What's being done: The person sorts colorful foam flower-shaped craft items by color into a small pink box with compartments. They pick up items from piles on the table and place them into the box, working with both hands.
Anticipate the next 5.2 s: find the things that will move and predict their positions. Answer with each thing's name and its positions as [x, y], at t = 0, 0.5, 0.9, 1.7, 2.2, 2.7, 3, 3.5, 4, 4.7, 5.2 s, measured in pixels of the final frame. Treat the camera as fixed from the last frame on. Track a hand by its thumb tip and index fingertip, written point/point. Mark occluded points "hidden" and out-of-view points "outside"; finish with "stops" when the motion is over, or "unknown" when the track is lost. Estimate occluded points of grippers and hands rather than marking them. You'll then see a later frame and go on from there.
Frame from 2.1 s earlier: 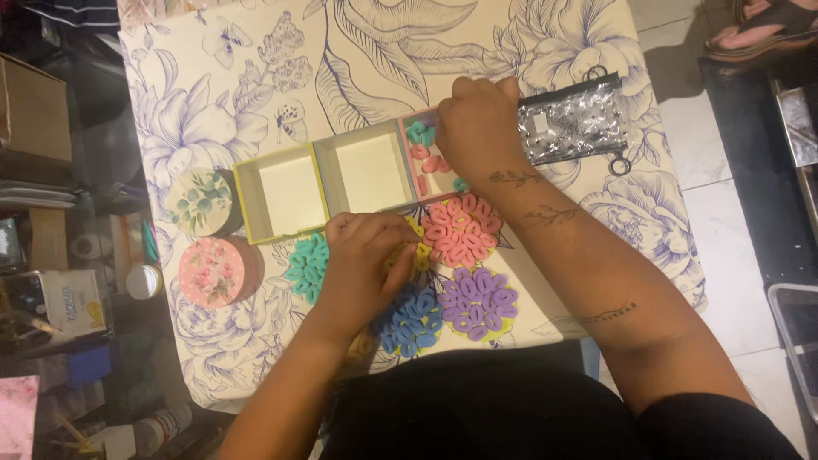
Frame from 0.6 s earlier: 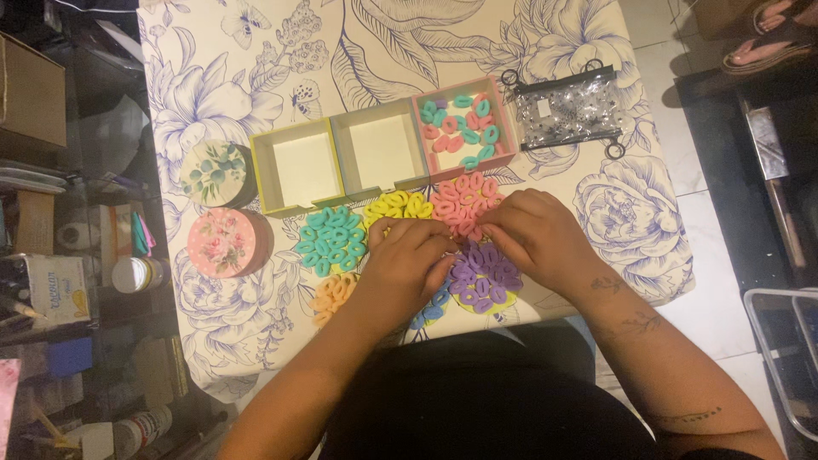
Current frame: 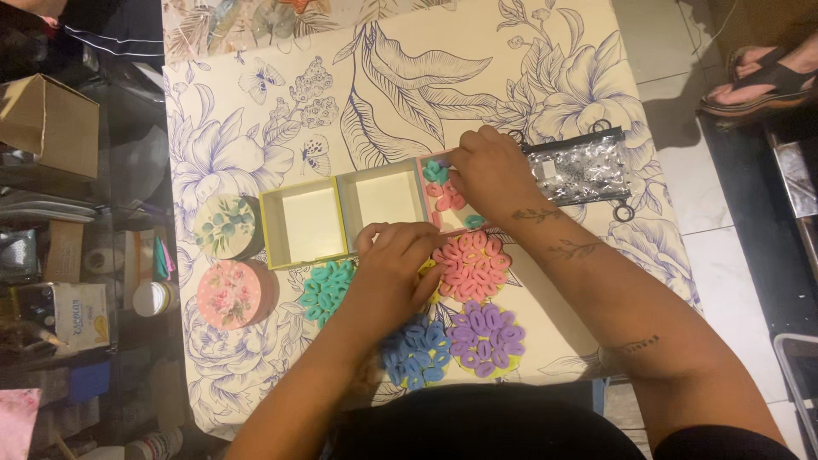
left hand: [442, 269]/[445, 244] [435, 269]/[441, 252] [432, 289]/[432, 274] [460, 358]/[450, 354] [446, 337]/[445, 328] [431, 292]/[430, 283] [417, 290]/[414, 284] [339, 299]/[336, 293] [294, 339]/[299, 333] [302, 323]/[294, 311] [312, 322]/[309, 309]
right hand: [451, 173]/[456, 164] [446, 177]/[452, 174] [474, 170]/[484, 171] [490, 347]/[490, 336] [494, 276]/[494, 266] [467, 205]/[466, 189] [461, 191]/[461, 182] [458, 191]/[452, 180] [429, 205]/[421, 192] [319, 295]/[318, 289] [364, 259]/[364, 258]

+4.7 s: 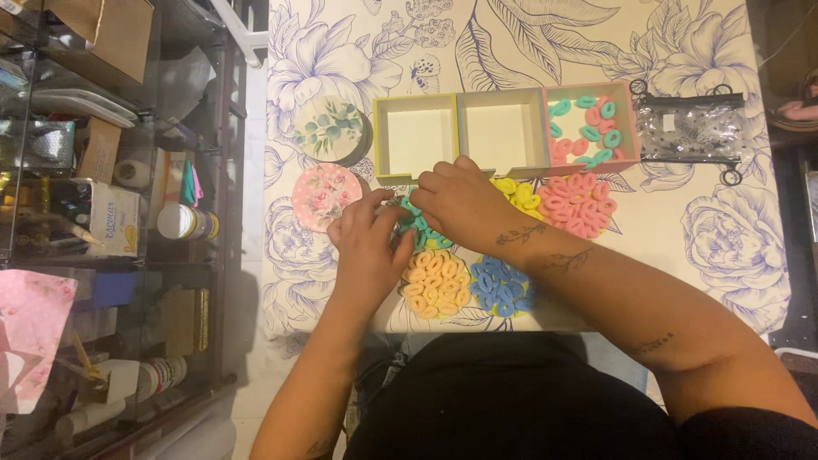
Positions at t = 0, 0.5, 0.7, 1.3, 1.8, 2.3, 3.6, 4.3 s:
teal foam loop: [560, 109] [560, 109] [560, 109] [560, 109] [560, 109] [560, 109] [560, 109] [551, 148]
teal foam loop: [555, 130] [555, 130] [555, 130] [545, 118] [556, 117] [420, 216] hidden hidden
left hand: [410, 233]/[405, 219] [424, 232]/[425, 218] [448, 228]/[448, 215] [522, 193]/[523, 185] [413, 211]/[416, 208] [401, 237]/[402, 229] [544, 219]/[544, 202] [450, 205]/[461, 199]
right hand: [424, 212]/[424, 205] [497, 173]/[494, 172] [587, 131]/[587, 128] [550, 134]/[551, 134] [566, 114]/[571, 117] [431, 221]/[436, 219] [563, 123]/[568, 110] [548, 152]/[560, 148]

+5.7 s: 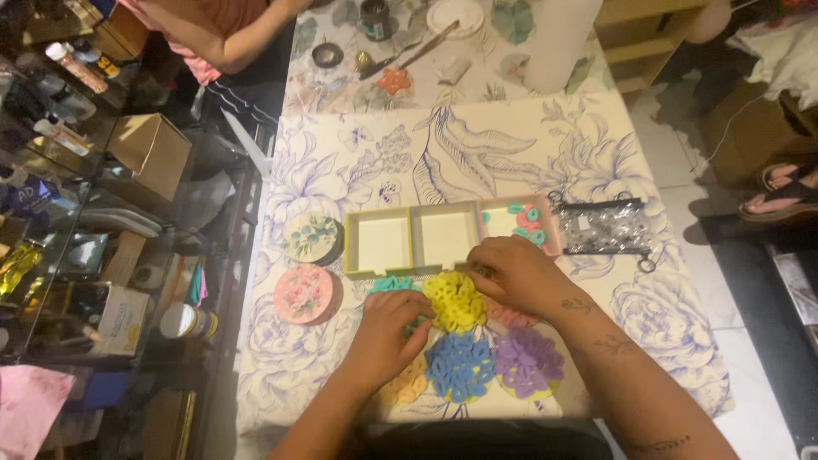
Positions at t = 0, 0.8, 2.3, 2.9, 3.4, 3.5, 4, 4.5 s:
teal foam loop: [521, 231] [521, 231] hidden [510, 223] [443, 299] [432, 307] [389, 323] [368, 314]
left hand: [429, 324]/[433, 317] [482, 232]/[489, 230] [338, 320]/[339, 320] [353, 322]/[353, 317] [359, 318]/[357, 312] [357, 320]/[354, 314] [357, 308]/[356, 308] [354, 312]/[357, 309]
right hand: [469, 274]/[476, 273] [553, 224]/[549, 219] [516, 228]/[522, 234] [501, 229]/[506, 220] [450, 305]/[450, 295] [439, 316]/[438, 305] [392, 325]/[392, 317] [371, 324]/[381, 317]

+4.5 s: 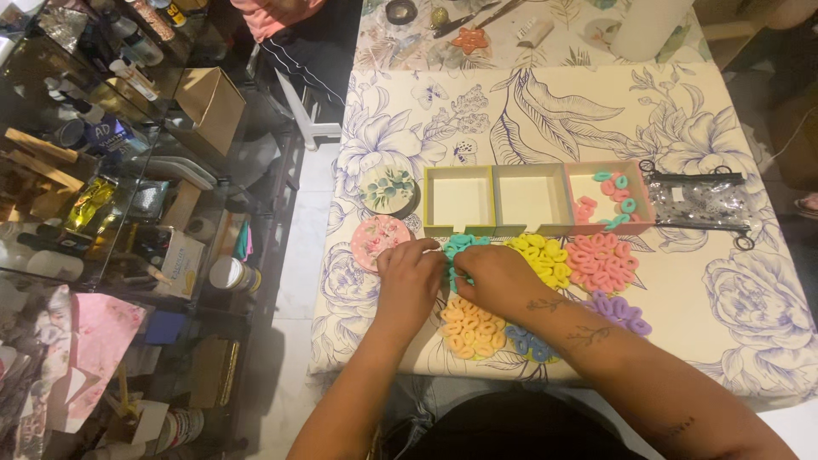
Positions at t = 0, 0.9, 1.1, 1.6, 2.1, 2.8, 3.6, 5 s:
teal foam loop: [612, 225] [612, 225] [612, 225] [612, 225] hidden hidden [454, 269] hidden
left hand: [440, 266]/[443, 263] [529, 268]/[543, 264] [572, 256]/[585, 253] [593, 202]/[609, 197] [620, 215]/[624, 209] [623, 182]/[630, 171] [464, 274]/[462, 271] [563, 236]/[559, 234]
right hand: [457, 280]/[464, 274] [563, 255]/[562, 255] [630, 208]/[624, 217] [653, 207]/[640, 204] [682, 198]/[666, 197] [680, 196]/[665, 194] [642, 217]/[629, 214] [645, 216]/[638, 214]

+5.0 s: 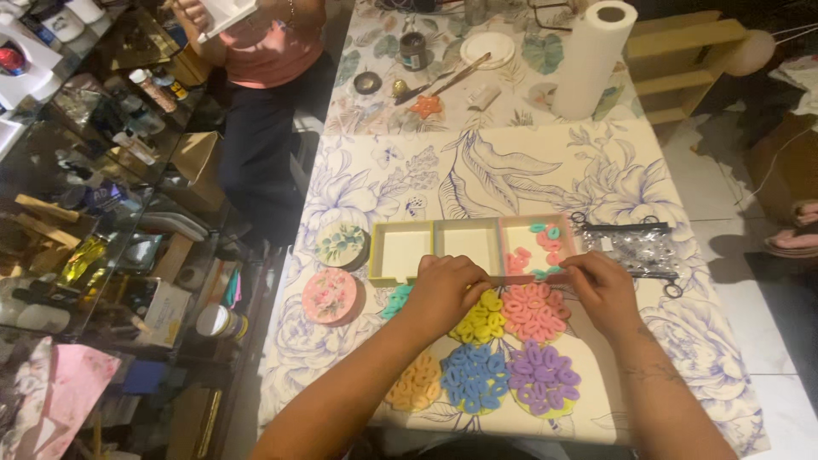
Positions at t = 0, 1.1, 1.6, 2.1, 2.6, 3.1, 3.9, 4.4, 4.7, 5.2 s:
left hand: [486, 287]/[484, 285] [538, 266]/[537, 264] [440, 273]/[435, 270] [409, 320]/[408, 325] [449, 287]/[450, 288] [387, 322]/[393, 318] [386, 328]/[386, 330] [387, 328]/[385, 325] [409, 314]/[409, 309] [551, 260]/[558, 264]
right hand: [568, 267]/[561, 265] [592, 256]/[582, 258] [582, 263]/[574, 264] [580, 274]/[568, 272] [586, 274]/[574, 273] [590, 270]/[578, 268] [589, 272]/[576, 271] [588, 271]/[577, 270] [585, 268]/[574, 268] [592, 264]/[585, 266]

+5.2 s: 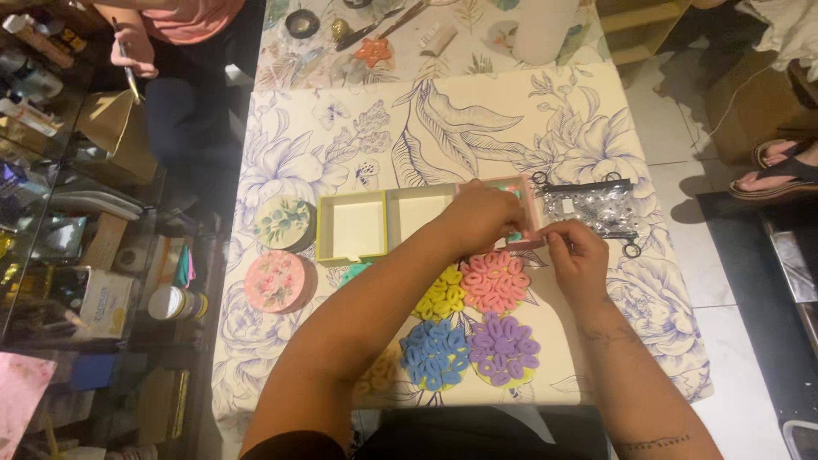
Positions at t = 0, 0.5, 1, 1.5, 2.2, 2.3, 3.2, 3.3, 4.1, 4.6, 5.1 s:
teal foam loop: [493, 192] [493, 192] [493, 192] [493, 192] [493, 192] [493, 192] [493, 192] [493, 192] hidden hidden [427, 223]
teal foam loop: [514, 236] [479, 254] [439, 274] [392, 297] [367, 310] [368, 311] hidden hidden hidden hidden hidden
left hand: [511, 229]/[517, 233] [508, 240]/[509, 233] [457, 258]/[455, 251] [387, 313]/[381, 298] [349, 328]/[347, 318] [349, 329]/[348, 318] [332, 313]/[331, 306] [336, 310]/[336, 304] [496, 194]/[503, 190] [501, 193]/[503, 188] [421, 232]/[422, 227]
right hand: [552, 231]/[545, 234] [555, 230]/[544, 233] [551, 233]/[544, 235] [403, 324]/[397, 301] [361, 326]/[359, 312] [359, 323]/[360, 315] [364, 291]/[369, 281] [393, 280]/[396, 273] [520, 209]/[520, 198] [515, 203]/[516, 194] [511, 193]/[512, 188]

